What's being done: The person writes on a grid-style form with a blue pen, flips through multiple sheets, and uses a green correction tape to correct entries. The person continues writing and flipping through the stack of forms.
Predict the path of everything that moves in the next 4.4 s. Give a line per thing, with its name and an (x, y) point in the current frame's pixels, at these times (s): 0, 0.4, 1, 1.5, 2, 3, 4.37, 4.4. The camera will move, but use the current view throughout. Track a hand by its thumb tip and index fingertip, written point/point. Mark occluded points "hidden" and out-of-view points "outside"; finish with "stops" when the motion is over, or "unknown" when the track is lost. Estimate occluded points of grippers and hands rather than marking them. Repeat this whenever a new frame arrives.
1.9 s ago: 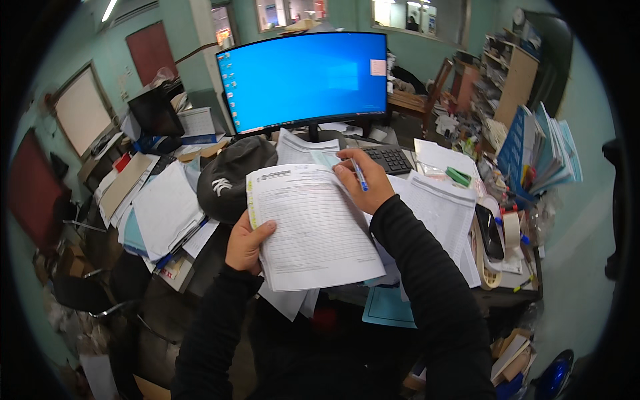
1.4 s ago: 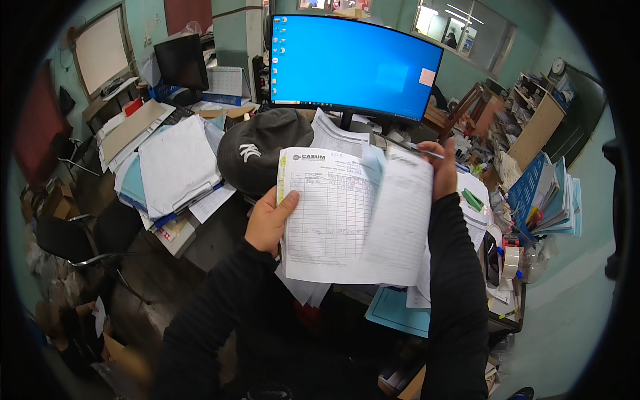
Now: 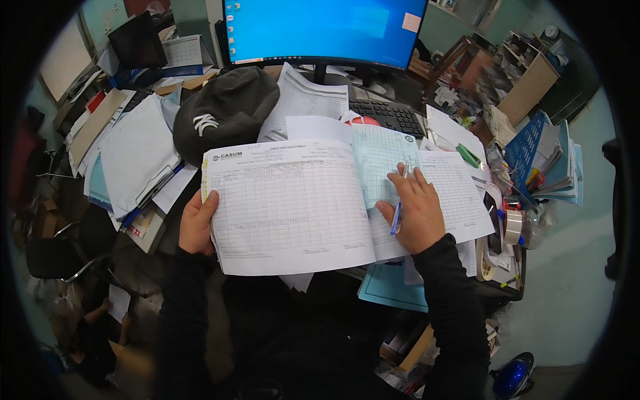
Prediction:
stack of grid forms: (340, 205) (332, 202) (326, 201) (323, 203) (327, 201) (331, 202) (376, 193) (373, 192)
blue pen: (397, 213) (408, 216) (396, 229) (398, 230) (398, 232) (391, 230) (411, 196) (410, 193)
left hand: (213, 191)/(225, 182) (219, 203)/(226, 187) (234, 213)/(235, 196) (228, 211)/(229, 189) (227, 211)/(226, 188) (229, 210)/(229, 188) (323, 192)/(329, 176) (321, 192)/(328, 175)
right hand: (384, 204)/(396, 177) (398, 213)/(397, 187) (386, 217)/(383, 198) (384, 219)/(385, 201) (384, 220)/(387, 205) (380, 222)/(383, 202) (375, 208)/(407, 162) (374, 208)/(405, 161)

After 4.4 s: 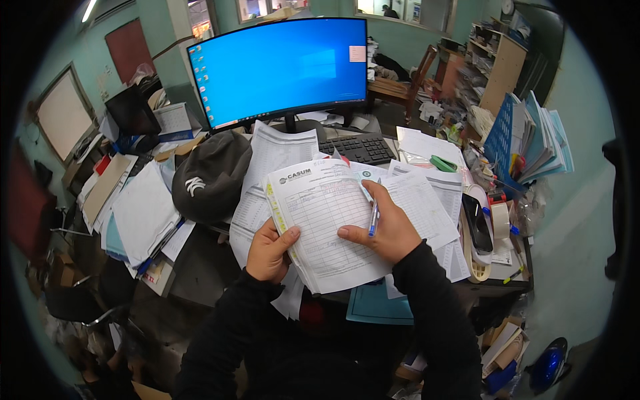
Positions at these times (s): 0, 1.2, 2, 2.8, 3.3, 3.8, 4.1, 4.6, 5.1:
stack of grid forms: (340, 220) (324, 237) (302, 242) (311, 231) (337, 238) (338, 237) (336, 239) (325, 237) (324, 221)
blue pen: (374, 214) (427, 204) (334, 148) (369, 91) (467, 156) (484, 210) (469, 210) (475, 214) (479, 217)
left hand: (294, 228)/(300, 213) (240, 237)/(244, 226) (226, 238)/(244, 230) (249, 239)/(251, 225) (231, 247)/(235, 234) (226, 247)/(232, 235) (225, 249)/(228, 238) (233, 255)/(234, 239) (222, 221)/(221, 203)
right hand: (340, 233)/(367, 186) (404, 177)/(409, 156) (298, 138)/(299, 152) (386, 63)/(341, 90) (448, 147)/(441, 148) (449, 201)/(449, 191) (456, 209)/(458, 198) (464, 212)/(466, 201) (469, 216)/(474, 204)

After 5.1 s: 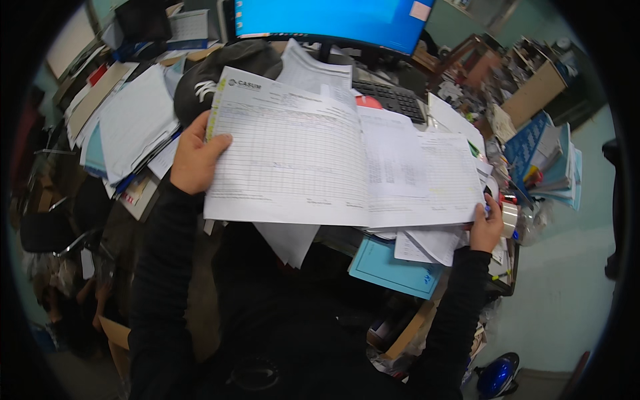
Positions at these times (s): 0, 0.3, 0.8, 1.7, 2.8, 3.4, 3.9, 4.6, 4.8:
stack of grid forms: (345, 162) (358, 162) (361, 167) (390, 151) (348, 185) (359, 164) (356, 172) (345, 182) (355, 172)
blue pen: (487, 208) (483, 215) (484, 215) (449, 240) (390, 156) (385, 88) (432, 171) (427, 193) (433, 197)
left hand: (228, 138)/(231, 117) (231, 121)/(235, 101) (221, 127)/(214, 95) (278, 129)/(286, 128) (200, 171)/(195, 177) (214, 153)/(216, 148) (223, 171)/(223, 179) (205, 181)/(200, 163) (207, 170)/(190, 134)
right hand: (479, 203)/(485, 194) (474, 201)/(477, 197) (476, 199)/(481, 196) (442, 214)/(449, 205) (386, 161)/(382, 145) (378, 87)/(363, 81) (417, 149)/(416, 141) (418, 180)/(427, 171) (423, 178)/(428, 168)

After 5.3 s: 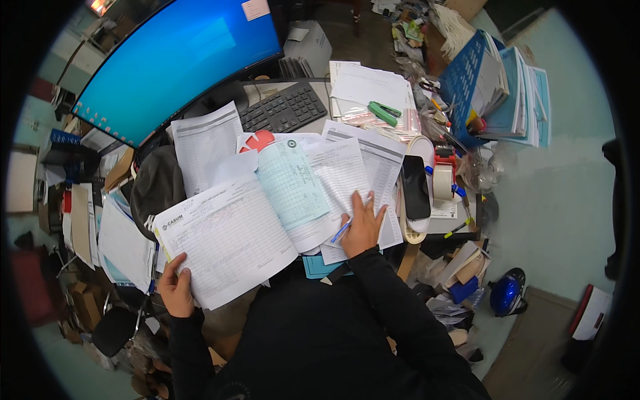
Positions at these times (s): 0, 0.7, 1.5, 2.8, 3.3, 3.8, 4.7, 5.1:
stack of grid forms: (268, 218) (249, 219) (280, 206) (273, 212) (267, 215) (276, 209) (269, 215) (279, 208)
blue pen: (345, 228) (372, 233) (478, 196) (338, 220) (327, 290) (354, 216) (268, 297) (263, 296)
loose printed sheets with gray header: (375, 175) (353, 189) (423, 157) (444, 154) stops
left hand: (186, 273)/(183, 256) (189, 261)/(193, 254) (182, 251)/(192, 253) (182, 254)/(191, 254) (176, 251)/(195, 253) (174, 250)/(197, 253) stops
right hand: (343, 217)/(358, 193) (359, 226)/(385, 205) (472, 179)/(476, 174) (332, 207)/(351, 186) (291, 274)/(289, 259) (349, 209)/(365, 188) (253, 282)/(239, 273) (237, 275)/(224, 262)

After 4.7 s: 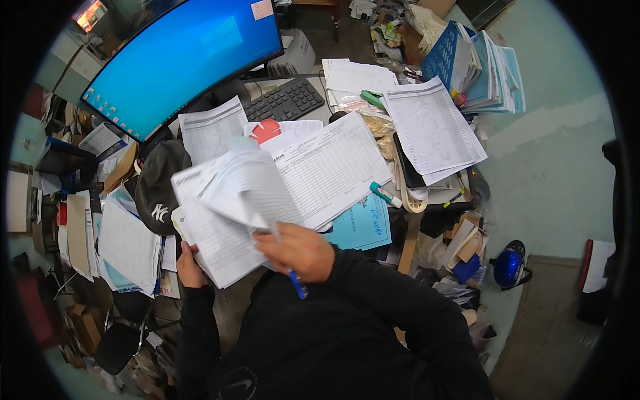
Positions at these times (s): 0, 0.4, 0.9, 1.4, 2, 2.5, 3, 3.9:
blue pen: (290, 268) (290, 258) (350, 200) (363, 196) (337, 252) (317, 237) (345, 206) hidden
left hand: (180, 241)/(201, 244) (177, 245)/(206, 244) (205, 246)/(205, 248) (201, 248)/(200, 251) (196, 250)/(195, 251) stops
right hand: (273, 257)/(260, 243) (260, 242)/(249, 224) (340, 193)/(351, 172) (357, 190)/(373, 169) (303, 245)/(300, 223) (303, 232)/(305, 206) (327, 205)/(353, 176) (329, 207)/(327, 192)

